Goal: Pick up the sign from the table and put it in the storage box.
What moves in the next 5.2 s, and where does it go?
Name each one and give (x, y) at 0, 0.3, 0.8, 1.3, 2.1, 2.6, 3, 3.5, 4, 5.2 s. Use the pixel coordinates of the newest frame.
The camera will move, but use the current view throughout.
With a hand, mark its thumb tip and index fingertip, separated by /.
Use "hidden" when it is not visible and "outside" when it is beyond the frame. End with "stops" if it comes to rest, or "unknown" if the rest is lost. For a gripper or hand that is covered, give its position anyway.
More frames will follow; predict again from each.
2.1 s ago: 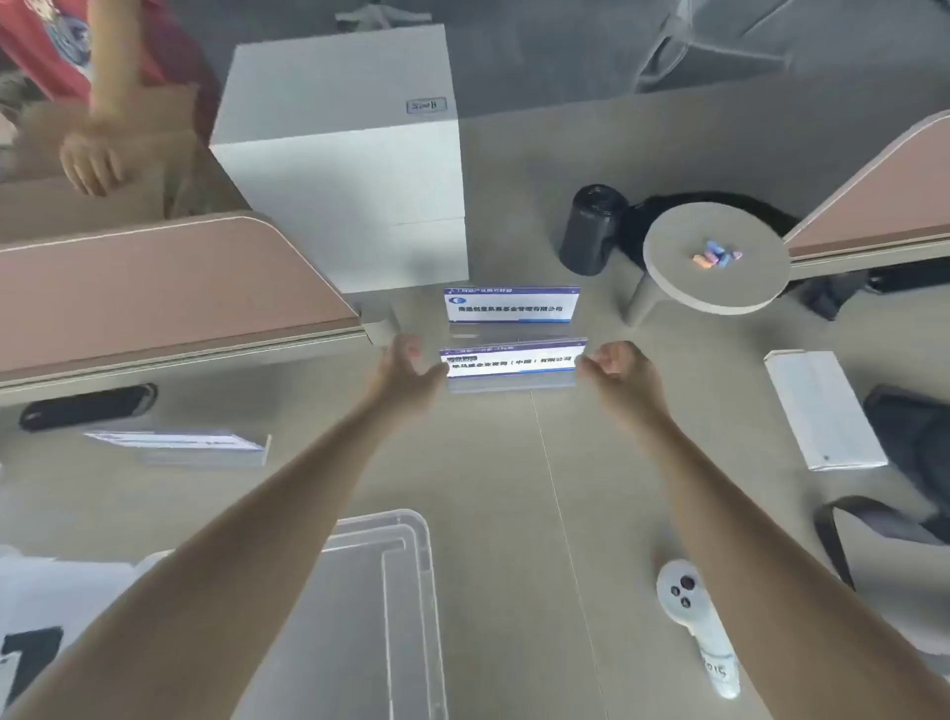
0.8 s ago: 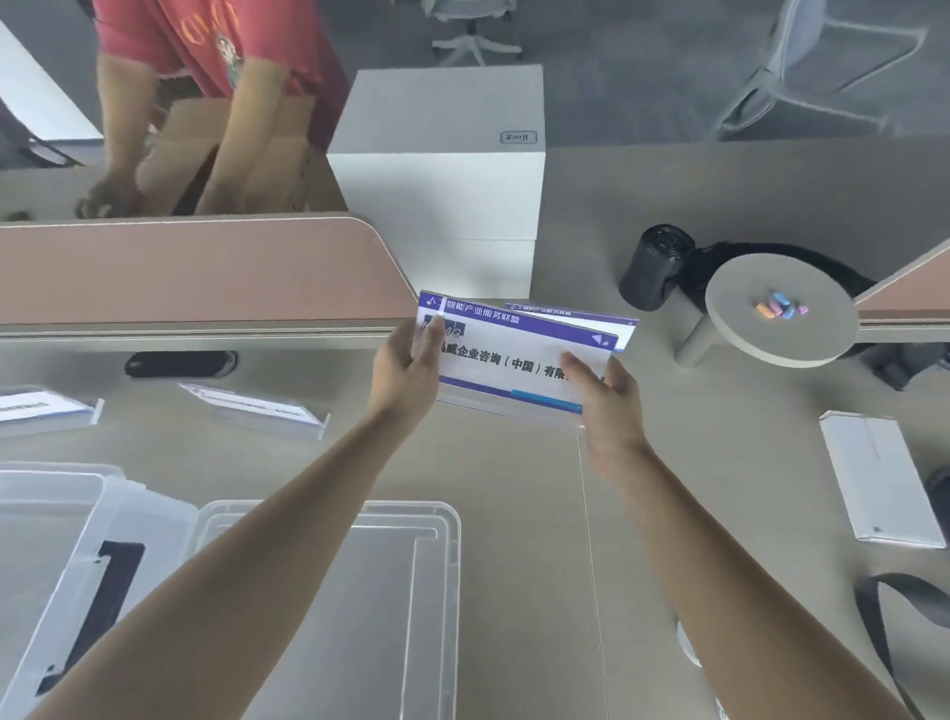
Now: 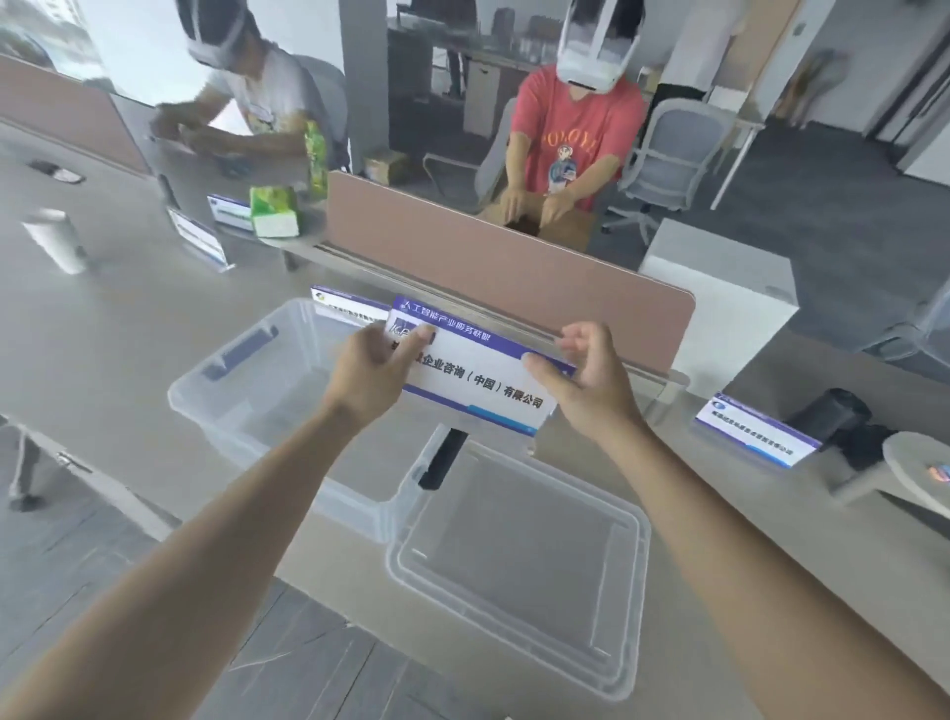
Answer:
acrylic name sign with blue wordmark logo: (475, 374) (402, 389) (383, 352) (335, 328) (334, 376) (336, 370) (338, 373) (335, 367) (358, 383) (358, 383)
left hand: (430, 323)/(385, 363) (359, 327)/(344, 351) (356, 311)/(346, 289) (305, 313)/(305, 303) (307, 297)/(312, 295) (312, 295)/(316, 307) (311, 296)/(315, 309) (311, 295)/(314, 300) (331, 291)/(334, 302) (608, 431)/(552, 420)
right hand: (525, 357)/(559, 336) (373, 356)/(389, 348) (357, 329)/(386, 334) (309, 328)/(339, 321) (346, 371)/(341, 374) (347, 366)/(341, 365) (345, 368)/(345, 369) (341, 355)/(347, 353) (357, 326)/(363, 331) (669, 500)/(672, 527)

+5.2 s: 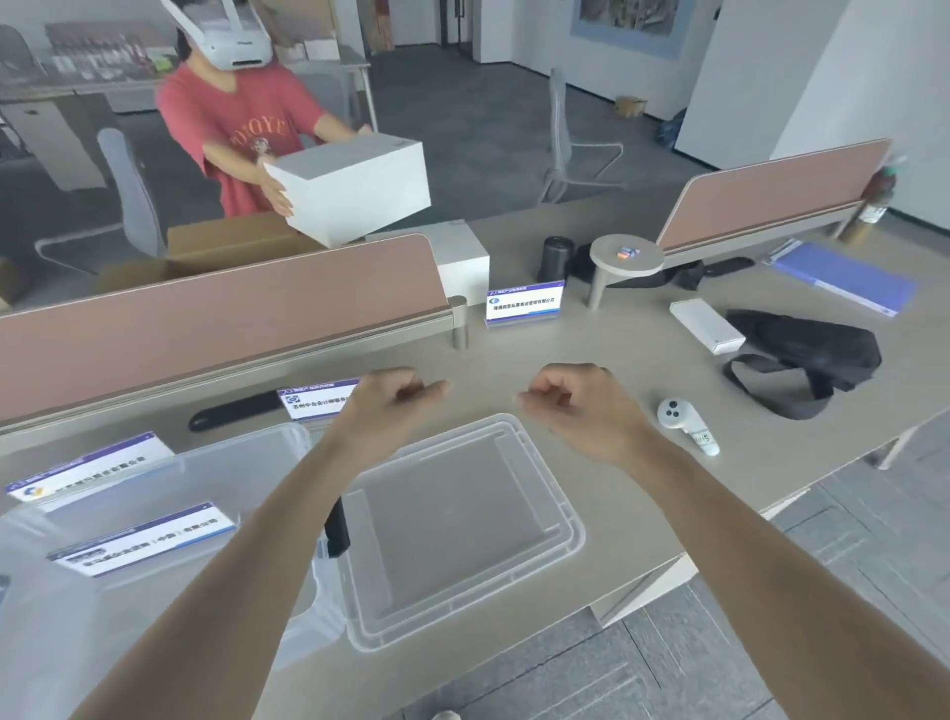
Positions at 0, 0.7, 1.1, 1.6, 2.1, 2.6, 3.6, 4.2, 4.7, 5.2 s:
acrylic name sign with blue oval logo: (525, 304) (525, 304) (525, 304) (525, 304) (525, 303) (528, 301) (513, 285) (365, 376) (240, 434) (148, 478)
left hand: (445, 384)/(399, 411) (472, 321)/(451, 344) (506, 297)/(507, 308) (512, 293)/(512, 299) (488, 308)/(484, 308) (492, 301)/(497, 306) (470, 286)/(455, 268) (281, 407)/(241, 380) (87, 460)/(126, 484) outside/(4, 516)
right hand: (519, 396)/(534, 412) (544, 322)/(552, 337) (563, 292)/(566, 302) (572, 284)/(573, 294) (549, 293)/(556, 300) (550, 290)/(549, 296) (539, 267)/(543, 286) (416, 321)/(407, 326) (229, 352)/(212, 306) (120, 470)/(133, 461)

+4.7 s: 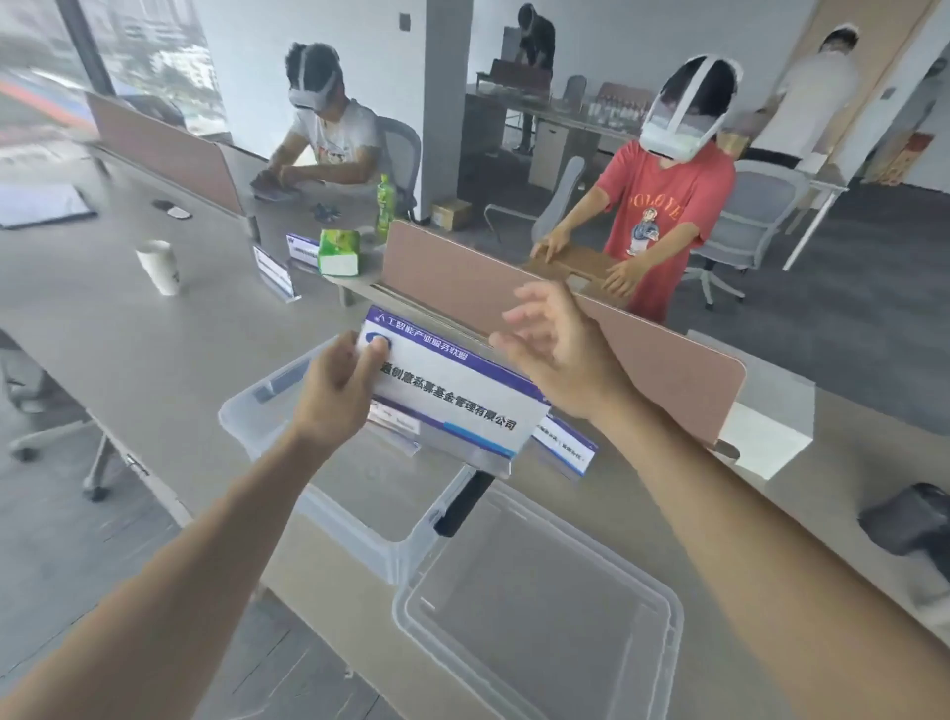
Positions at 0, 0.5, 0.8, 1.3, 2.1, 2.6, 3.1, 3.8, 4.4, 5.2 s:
acrylic name sign with blue oval logo: (453, 392) (395, 374) (379, 347) (336, 356) (352, 411) (354, 410) (349, 384) stops
left hand: (382, 335)/(385, 365) (330, 326)/(338, 332) (286, 316)/(300, 320) (331, 316)/(330, 333) (341, 359)/(333, 353) (342, 358)/(334, 353) (325, 320)/(326, 313) (412, 307)/(393, 323) (514, 350)/(491, 360) (521, 402)/(522, 385)
right hand: (492, 336)/(512, 300) (391, 355)/(401, 355) (381, 333)/(391, 339) (349, 354)/(359, 358) (371, 421)/(363, 413) (370, 420)/(364, 410) (362, 371)/(374, 377) (446, 349)/(447, 365) (590, 423)/(585, 432) (582, 450)/(590, 451)

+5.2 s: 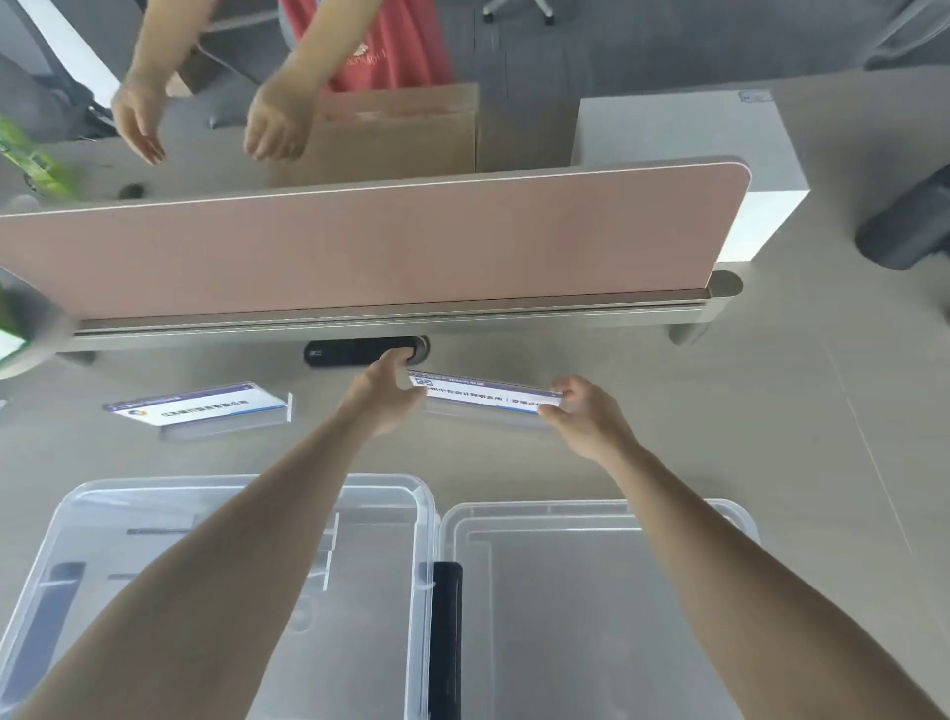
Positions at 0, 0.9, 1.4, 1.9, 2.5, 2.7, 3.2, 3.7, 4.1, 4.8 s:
acrylic name sign with blue square logo: (485, 396) (485, 369) (349, 479) outside outside outside outside (121, 708) (207, 654) (190, 644)
left hand: (425, 386)/(411, 351) (416, 372)/(419, 371) (247, 465)/(279, 452) outside outside outside outside (71, 688)/(130, 656) (133, 661)/(185, 647) (103, 540)/(77, 480)
right hand: (542, 401)/(551, 386) (564, 344)/(548, 350) (403, 437)/(443, 352) outside/(87, 712) outside outside outside outside (222, 661)/(232, 638) (199, 646)/(205, 644)

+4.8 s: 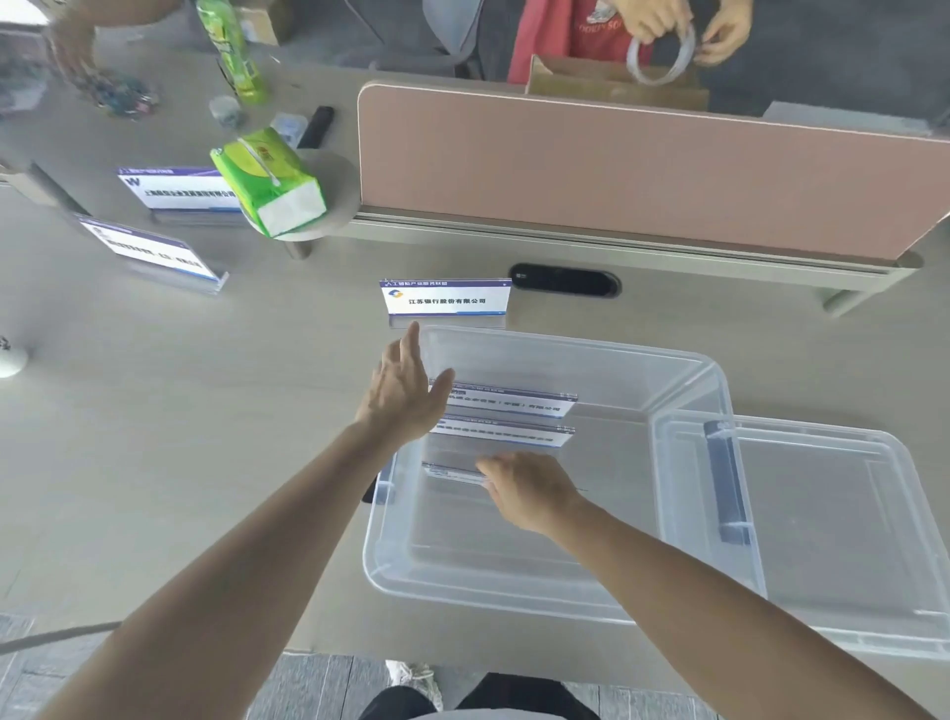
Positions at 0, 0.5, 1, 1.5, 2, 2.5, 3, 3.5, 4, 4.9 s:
acrylic name sign with blue square logo: (482, 477) (473, 458) (474, 460) (491, 464) stops
acrylic name sign with orange and blue logo: (445, 301) (445, 301) (445, 301) (445, 301) (445, 301) (447, 298) (443, 311) (416, 294) (381, 284) (469, 473)
left hand: (448, 371)/(414, 323) (446, 372)/(412, 320) (448, 371)/(414, 320) (417, 377)/(409, 348) (348, 356)/(317, 393) (379, 294)/(371, 304) (392, 286)/(396, 285) (359, 293)/(361, 274) (317, 289)/(320, 264) (388, 394)/(397, 394)
right hand: (492, 478)/(495, 478) (503, 460)/(488, 459) (489, 466)/(490, 453) (464, 418)/(486, 436) (451, 329)/(466, 349) (476, 281)/(491, 278) (484, 280)/(488, 288) (446, 237)/(446, 246) (387, 238)/(393, 251) (477, 500)/(502, 491)

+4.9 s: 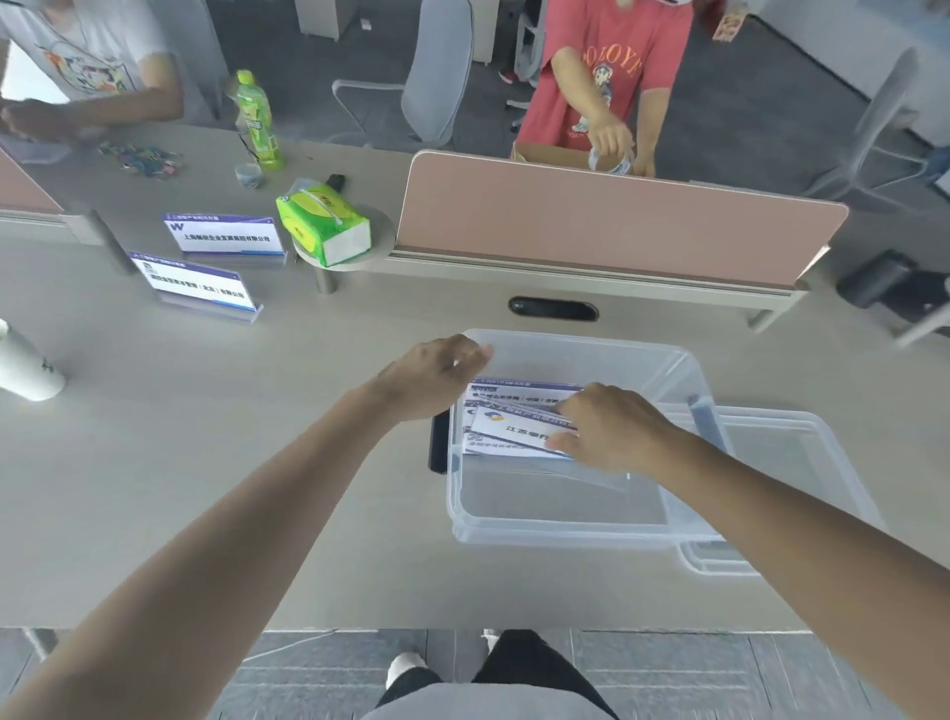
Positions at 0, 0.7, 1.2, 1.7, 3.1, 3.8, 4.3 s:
acrylic name sign with orange and blue logo: (527, 430) (522, 476) (506, 482) (506, 478) (515, 473) (515, 473) hidden
left hand: (493, 345)/(481, 360) (463, 377)/(464, 393) (461, 376)/(469, 395) (465, 373)/(451, 375) (217, 359)/(191, 414) (123, 317)/(92, 319) (122, 255)/(98, 284)
right hand: (549, 435)/(562, 433) (534, 467)/(531, 464) (518, 473)/(527, 473) (529, 469)/(533, 476) (304, 368)/(324, 372) (237, 284)/(249, 282) (197, 254)/(208, 259)

